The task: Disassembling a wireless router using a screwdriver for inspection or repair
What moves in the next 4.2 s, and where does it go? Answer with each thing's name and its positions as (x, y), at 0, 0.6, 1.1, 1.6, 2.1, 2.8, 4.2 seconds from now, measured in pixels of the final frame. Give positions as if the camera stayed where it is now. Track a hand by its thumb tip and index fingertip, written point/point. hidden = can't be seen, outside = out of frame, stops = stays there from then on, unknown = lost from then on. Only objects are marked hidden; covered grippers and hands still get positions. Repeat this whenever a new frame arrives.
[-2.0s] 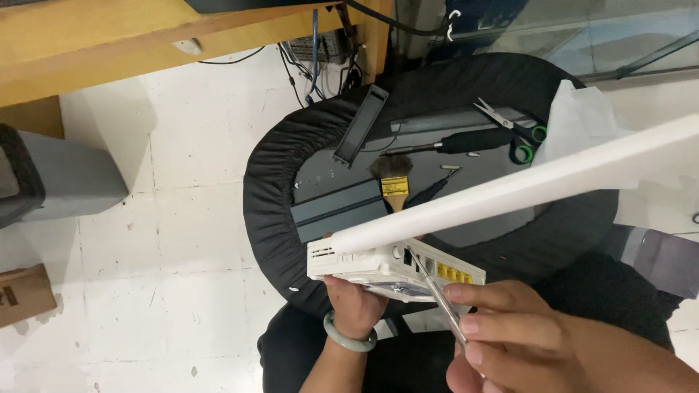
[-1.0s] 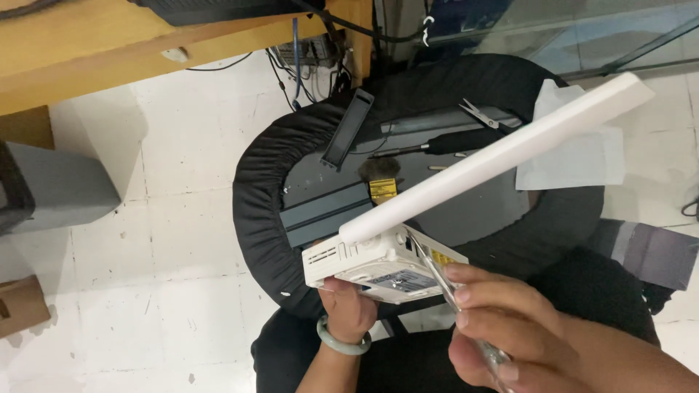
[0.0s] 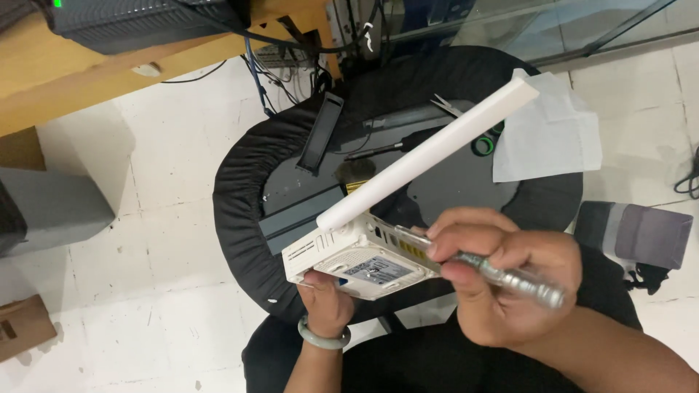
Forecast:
white wireless router with antennas: (358, 259) (358, 268) (350, 223) (342, 224) (328, 241) stops
clear-handled screwdriver: (481, 265) (497, 246) (431, 207) (410, 256) (399, 282) (406, 312) (403, 289)
left hand: (335, 275)/(303, 259) (307, 269)/(318, 230) (304, 231)/(292, 203) (395, 231)/(291, 206) (366, 242)/(285, 237) (378, 238)/(281, 243) (370, 245)/(286, 239)
right hand: (457, 263)/(508, 261) (476, 250)/(518, 234) (420, 213)/(441, 195) (388, 268)/(414, 254) (389, 306)/(402, 286) (373, 314)/(379, 294) (382, 298)/(386, 290)

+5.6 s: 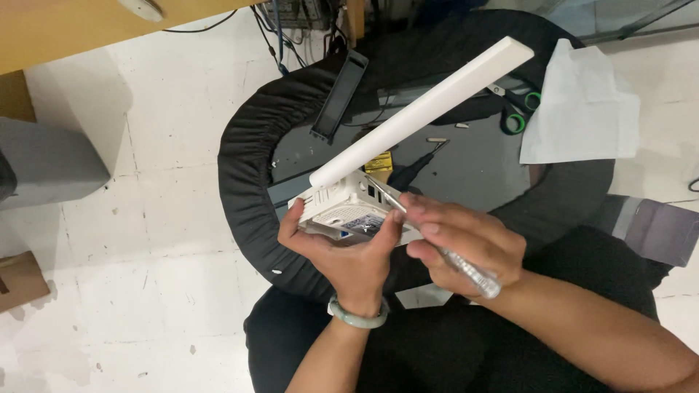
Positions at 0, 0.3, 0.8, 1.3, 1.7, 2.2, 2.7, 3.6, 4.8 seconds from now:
white wireless router with antennas: (349, 211) (349, 213) (406, 238) (410, 250) (414, 252) (404, 244) (381, 228) (387, 223) (352, 184)
clear-handled screwdriver: (437, 242) (428, 250) (441, 164) (441, 175) (442, 173) (421, 192) (414, 203) (417, 216) (503, 186)
left hand: (392, 210)/(303, 207) (384, 216)/(304, 206) (419, 245)/(352, 193) (416, 257)/(365, 190) (426, 254)/(374, 190) (398, 242)/(354, 183) (361, 237)/(320, 181) (401, 234)/(371, 169) (313, 188)/(354, 131)
right hand: (406, 248)/(423, 226) (399, 262)/(402, 247) (420, 188)/(410, 184) (430, 218)/(406, 196) (426, 218)/(408, 198) (415, 222)/(392, 177) (404, 235)/(376, 192) (398, 251)/(378, 180) (482, 195)/(489, 158)

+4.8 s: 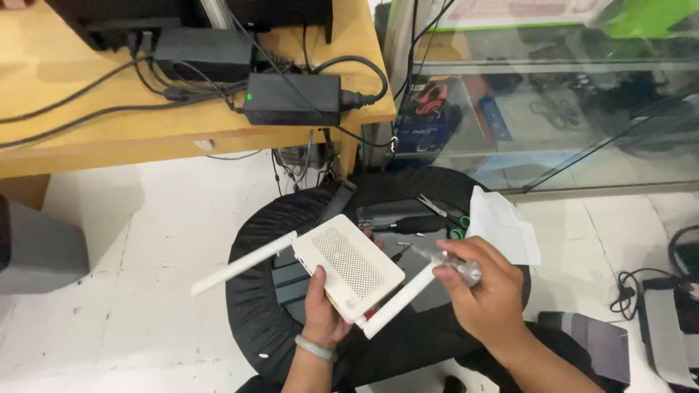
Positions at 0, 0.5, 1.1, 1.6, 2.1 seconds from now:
white wireless router with antennas: (347, 267) (360, 263) (355, 281) (362, 293) (366, 294)
clear-handled screwdriver: (450, 263) (439, 218) (430, 261) (419, 278) (422, 279)
left hand: (320, 266)/(350, 231) (341, 261)/(355, 250) (321, 264)/(346, 251) (326, 266)/(363, 258) (330, 264)/(362, 260)
right hand: (438, 267)/(440, 246) (470, 230)/(435, 232) (438, 266)/(426, 256) (433, 282)/(439, 264) (438, 284)/(444, 272)

